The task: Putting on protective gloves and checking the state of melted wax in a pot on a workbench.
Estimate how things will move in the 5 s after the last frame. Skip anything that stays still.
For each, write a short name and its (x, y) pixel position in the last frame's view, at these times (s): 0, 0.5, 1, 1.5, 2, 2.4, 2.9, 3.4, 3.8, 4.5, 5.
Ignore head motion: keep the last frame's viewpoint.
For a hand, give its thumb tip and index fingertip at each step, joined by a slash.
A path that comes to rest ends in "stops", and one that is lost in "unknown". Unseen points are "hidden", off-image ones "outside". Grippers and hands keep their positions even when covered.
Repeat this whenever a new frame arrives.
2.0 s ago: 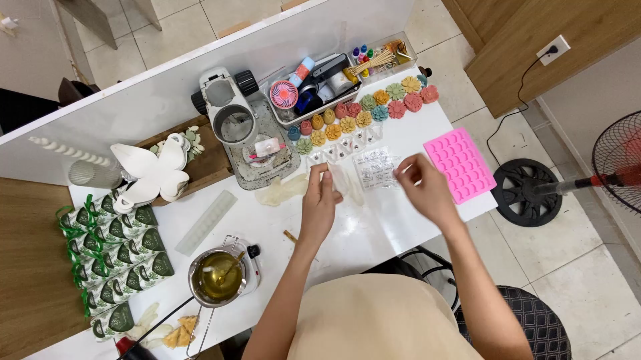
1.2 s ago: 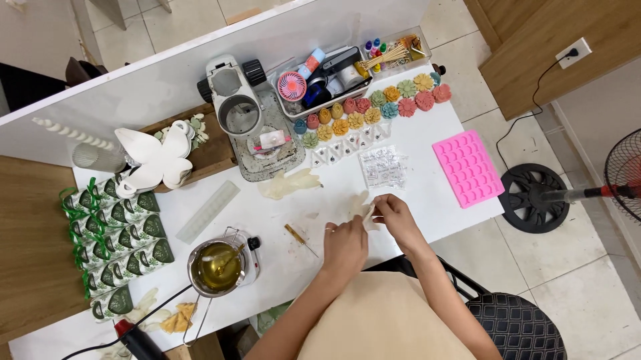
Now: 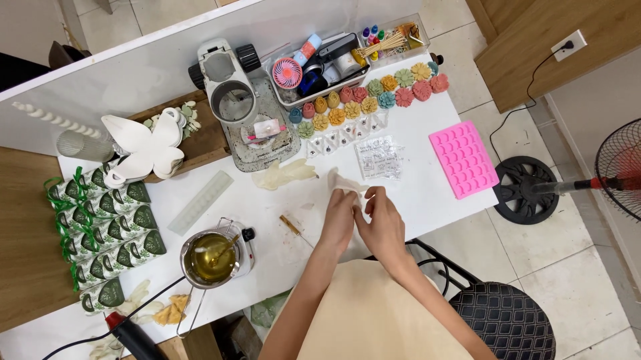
white latex glove: (346, 184) (359, 189) (370, 175) (348, 161) (345, 166) (325, 165) (333, 155) (329, 169) (321, 200) (316, 187) (308, 175)
left hand: (348, 195)/(352, 191) (361, 197)/(368, 192) (358, 176)/(375, 170) (351, 166)/(357, 161) (345, 169)/(356, 169) (332, 166)/(335, 167) (323, 140)/(339, 131) (358, 167)/(369, 142) (350, 191)/(357, 164) (284, 187)/(305, 162) (296, 154)/(313, 151)
right hand: (358, 211)/(369, 198) (372, 199)/(375, 185) (370, 206)/(369, 196) (366, 203)/(371, 190) (368, 185)/(373, 192) (350, 198)/(354, 202) (336, 203)/(336, 201) (382, 168)/(380, 169) (371, 147)/(358, 156) (365, 150)/(353, 151) (330, 211)/(327, 202)

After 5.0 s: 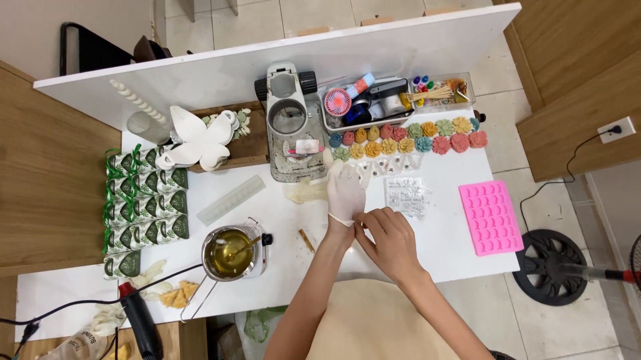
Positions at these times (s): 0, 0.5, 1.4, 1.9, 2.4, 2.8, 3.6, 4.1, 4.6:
white latex glove: (345, 190) (339, 168) (380, 175) (400, 168) (403, 160) (425, 264) (387, 251) (290, 183) (247, 189)
left hand: (336, 168)/(352, 169) (340, 153)/(321, 127) (380, 158)/(379, 144) (398, 134)/(418, 136) (370, 118)/(443, 137) (393, 189)/(495, 218) (335, 198)/(423, 186) (297, 168)/(272, 106) (247, 166)/(191, 113)
right hand: (359, 227)/(358, 218) (361, 214)/(370, 219) (411, 197)/(401, 188) (401, 208)/(388, 192) (388, 227)/(385, 214) (435, 241)/(416, 222) (360, 257)/(349, 282) (325, 213)/(310, 227) (300, 263)/(291, 267)

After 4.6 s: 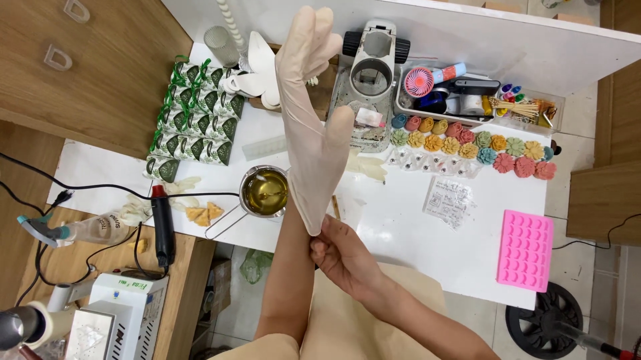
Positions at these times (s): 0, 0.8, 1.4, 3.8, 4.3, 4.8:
white latex glove: (312, 135) (305, 217) (275, 167) hidden (358, 214) (373, 178)
white latex glove: (367, 165) (367, 165) (367, 165) (385, 160) (406, 199) (415, 187)
left hand: (349, 105)/(301, 32) (248, 166)/(308, 155) (220, 151)/(273, 92) (185, 286)/(199, 269) (421, 186)/(411, 170) (420, 175)/(415, 171)
right hand: (327, 225)/(317, 226) (315, 210)/(292, 217) (316, 234)/(304, 242) (392, 161)/(399, 159) (429, 197)/(425, 186) (438, 184)/(447, 185)

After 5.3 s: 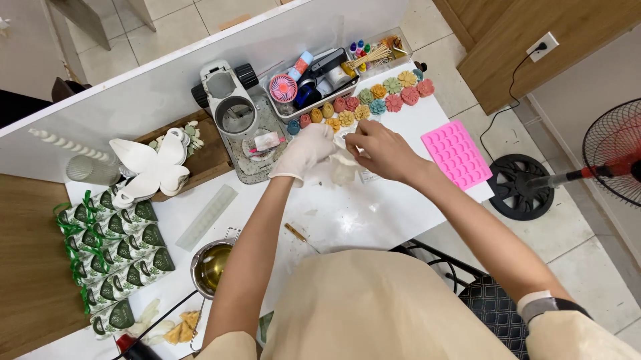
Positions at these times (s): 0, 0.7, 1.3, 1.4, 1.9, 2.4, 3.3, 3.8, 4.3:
white latex glove: (303, 152) (335, 140) (367, 162) (371, 162) (391, 183) (352, 155) (335, 230) (330, 217) (351, 223)
white latex glove: (343, 163) (350, 184) (351, 229) (356, 230) (376, 259) (353, 194) (338, 176) (334, 179) (354, 177)
left hand: (331, 149)/(328, 149) (355, 156)/(359, 149) (383, 188)/(396, 190) (386, 193)/(398, 190) (403, 215)/(420, 217) (383, 176)/(389, 162) (364, 205)/(347, 168) (343, 190)/(337, 190) (362, 194)/(363, 188)
right hand: (359, 155)/(359, 153) (372, 180)/(370, 176) (384, 219)/(381, 214) (386, 220)/(382, 215) (405, 263)/(404, 251) (369, 215)/(365, 207) (353, 184)/(335, 186) (346, 179)/(329, 177) (359, 180)/(354, 177)

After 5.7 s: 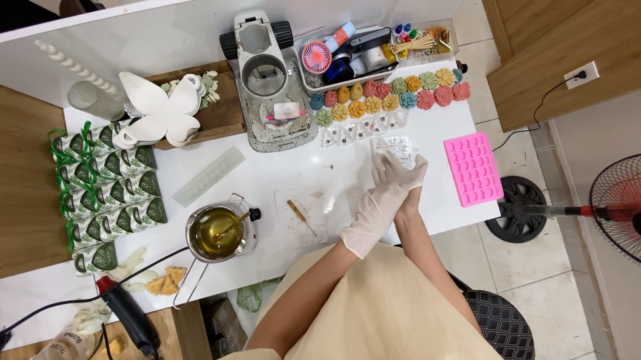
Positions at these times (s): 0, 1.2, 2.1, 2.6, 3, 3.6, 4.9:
white latex glove: (381, 208) (347, 199) (372, 214) (383, 209) (378, 210) (401, 225) (324, 291)
white latex glove: (393, 163) (406, 174) (412, 166) (407, 161) (420, 162) (450, 163) (374, 316)
left hand: (403, 192)/(415, 172) (378, 164)/(369, 166) (404, 195)/(402, 190) (414, 187)/(420, 180) (408, 183)/(409, 176) (418, 198)/(423, 171) (371, 283)/(377, 272)
right hand: (426, 159)/(388, 154) (431, 143)/(386, 134) (423, 147)/(404, 132) (406, 152)/(401, 141) (459, 141)/(399, 130) (516, 155)/(446, 112) (369, 259)/(348, 345)

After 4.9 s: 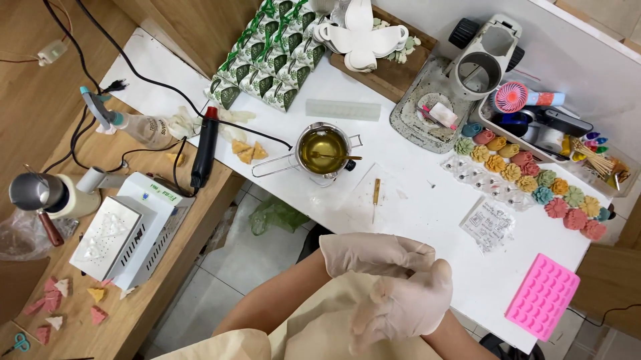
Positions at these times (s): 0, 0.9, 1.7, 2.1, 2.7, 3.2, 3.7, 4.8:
white latex glove: (371, 254) (399, 294) (416, 336) (475, 347) (471, 345) (489, 340) (371, 248) (393, 228)
white latex glove: (406, 305) (554, 257) outside outside outside outside (475, 222) (499, 245)
left hand: (415, 282)/(428, 279) (463, 289)/(467, 304) outside outside/(594, 345) outside outside (418, 265)/(418, 258) (436, 230)/(431, 227)
right hand: (446, 262)/(378, 303) (554, 308)/(595, 204) outside outside outside outside (452, 190)/(456, 182) (489, 217)/(488, 212)

